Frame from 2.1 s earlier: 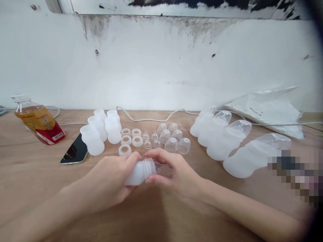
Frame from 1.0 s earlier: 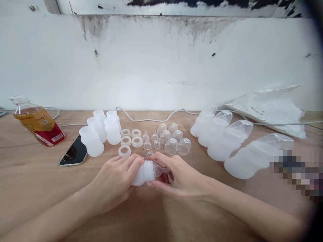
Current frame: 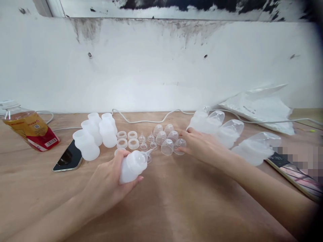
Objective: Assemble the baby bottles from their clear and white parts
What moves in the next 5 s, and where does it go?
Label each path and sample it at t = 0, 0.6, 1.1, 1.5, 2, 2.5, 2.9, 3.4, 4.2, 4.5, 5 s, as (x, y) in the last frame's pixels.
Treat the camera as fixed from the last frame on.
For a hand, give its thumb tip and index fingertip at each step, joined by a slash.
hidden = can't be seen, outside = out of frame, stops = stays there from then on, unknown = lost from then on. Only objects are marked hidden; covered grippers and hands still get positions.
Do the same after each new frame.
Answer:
white baby bottle body: (127, 171) (120, 169) (122, 174) (127, 179) (131, 177) (187, 116) (188, 131) stops
white collar with clear nipple fitted: (138, 161) (127, 143) (134, 149) (144, 163) (144, 167) (206, 104) (195, 119) stops
clear dome cap: (180, 147) (158, 134) (155, 139) (153, 155) (154, 161) (219, 97) (198, 114) stops
left hand: (136, 174)/(131, 160) (127, 159)/(126, 150) (132, 166)/(130, 155) (139, 181)/(135, 168) (145, 187)/(136, 173) (158, 224)/(160, 183) (155, 212)/(160, 191) (157, 212)/(161, 192) (131, 215)/(140, 173) unknown
right hand: (179, 148)/(180, 140) (166, 134)/(157, 127) (163, 140)/(155, 132) (159, 162)/(146, 145) (155, 174)/(144, 156) (210, 103)/(210, 94) (191, 118)/(191, 112) (193, 117)/(191, 107) (157, 213)/(139, 180) unknown

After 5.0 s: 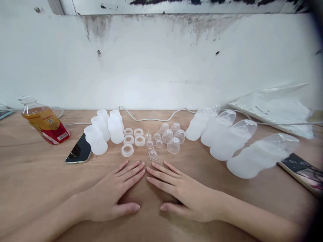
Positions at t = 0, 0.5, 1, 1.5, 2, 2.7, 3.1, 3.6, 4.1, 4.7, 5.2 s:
white screw collar ring: (127, 151) (128, 150) (137, 154) (144, 158) (143, 158) (145, 158) (148, 163) (148, 162) (145, 164) (147, 169) (147, 156)
clear silicone nipple: (152, 154) (153, 154) (153, 151) (146, 157) (145, 158) (145, 157) (148, 162) (148, 162) (145, 157) (146, 161) (148, 158)
left hand: (137, 208)/(148, 169) (130, 156)/(133, 147) (139, 161)/(138, 148) (146, 166)/(141, 153) (146, 169)/(142, 156) (145, 166)/(144, 153) (146, 159)/(146, 161) (146, 161)/(143, 162) (139, 165)/(137, 164) (138, 165)/(140, 169) (149, 159)/(145, 158)
right hand: (164, 211)/(147, 179) (151, 158)/(152, 147) (155, 156)/(151, 147) (158, 154)/(145, 152) (153, 161)/(141, 158) (150, 151)/(146, 148) (149, 158)/(146, 155) (150, 161)/(145, 156) (154, 167)/(149, 160) (154, 167)/(148, 163) (150, 158)/(144, 152)

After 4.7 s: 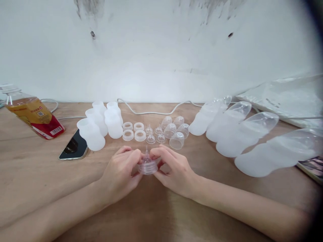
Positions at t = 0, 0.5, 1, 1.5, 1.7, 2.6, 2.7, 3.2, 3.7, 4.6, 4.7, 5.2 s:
white screw collar ring: (148, 167) (148, 153) (150, 157) (147, 157) (148, 162) (147, 156) (147, 157) (147, 161) (149, 158) (149, 161) (148, 158) (146, 155)
clear silicone nipple: (147, 159) (149, 155) (150, 159) (147, 158) (148, 163) (146, 150) (146, 150) (145, 152) (148, 149) (150, 153) (149, 150) (147, 157)
left hand: (138, 163)/(140, 168) (150, 157)/(145, 156) (149, 154)/(148, 159) (145, 152)/(144, 158) (145, 154)/(145, 161) (142, 160)/(144, 156) (140, 160)/(143, 158) (139, 160)/(143, 160) (139, 156)/(142, 158) (143, 158)/(142, 161) (144, 156)/(139, 158) (145, 155)/(141, 157)
right hand: (155, 165)/(149, 161) (152, 155)/(145, 149) (150, 153)/(146, 154) (147, 152)/(143, 153) (149, 156)/(145, 158) (155, 157)/(143, 152) (156, 157)/(143, 153) (156, 161)/(147, 151) (154, 160)/(145, 144) (150, 149)/(145, 147) (150, 151)/(143, 141) (152, 157)/(142, 149)

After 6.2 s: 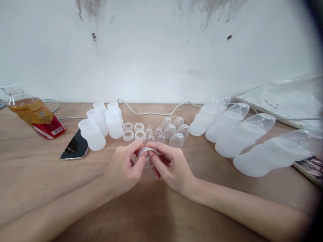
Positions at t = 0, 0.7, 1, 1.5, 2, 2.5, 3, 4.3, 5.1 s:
white screw collar ring: (148, 155) (146, 154) (146, 153) (166, 148) (166, 146) (160, 151) (155, 152) (160, 157) (161, 159)
clear silicone nipple: (148, 158) (149, 147) (149, 150) (168, 145) (167, 145) (166, 147) (161, 149) (171, 157) (171, 159)
white baby bottle body: (92, 134) (92, 134) (93, 135) (130, 149) (132, 148) (139, 160) (135, 161) (136, 158) (138, 159)
left hand: (145, 151)/(140, 159) (120, 148)/(108, 124) (100, 140)/(85, 133) (130, 158)/(128, 143) (132, 158)/(130, 144) (140, 169)/(142, 155) (136, 166)/(140, 158) (131, 164)/(139, 152) (134, 166)/(140, 150)
right hand: (149, 152)/(139, 149) (152, 147)/(143, 152) (152, 147)/(145, 152) (174, 143)/(166, 145) (172, 143)/(164, 145) (165, 154)/(159, 143) (162, 157)/(157, 144) (166, 172)/(157, 141) (161, 170)/(155, 148)

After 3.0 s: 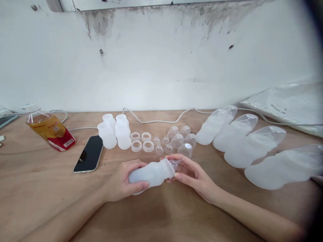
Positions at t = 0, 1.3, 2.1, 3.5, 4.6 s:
white screw collar ring: (168, 169) (173, 174) (174, 175) (147, 144) (156, 151)
clear silicone nipple: (174, 165) (185, 174) (185, 176) (151, 136) (163, 146)
white baby bottle body: (147, 176) (149, 173) (151, 175) (140, 161) (140, 163)
clear dome cap: (185, 151) (185, 151) (185, 151) (187, 161) (180, 151)
left hand: (150, 183)/(152, 172) (144, 180)/(153, 170) (147, 182)/(153, 167) (141, 164)/(139, 155) (143, 169)/(140, 158)
right hand: (176, 174)/(169, 160) (181, 190)/(170, 157) (176, 188)/(167, 164) (187, 163)/(187, 154) (188, 150)/(182, 144)

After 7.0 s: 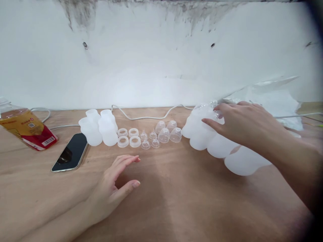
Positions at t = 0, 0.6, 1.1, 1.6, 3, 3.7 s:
white screw collar ring: (135, 141) (135, 141) (135, 141) (135, 141) (133, 142) (134, 161)
clear silicone nipple: (155, 143) (155, 143) (155, 143) (155, 143) (153, 143) (151, 159)
left hand: (137, 179)/(140, 160) (136, 201)/(144, 165) (136, 200)/(145, 167) (136, 199)/(145, 167) (135, 157)/(138, 146) (138, 165)/(141, 152)
right hand: (206, 122)/(218, 115) (156, 201)/(142, 165) unknown

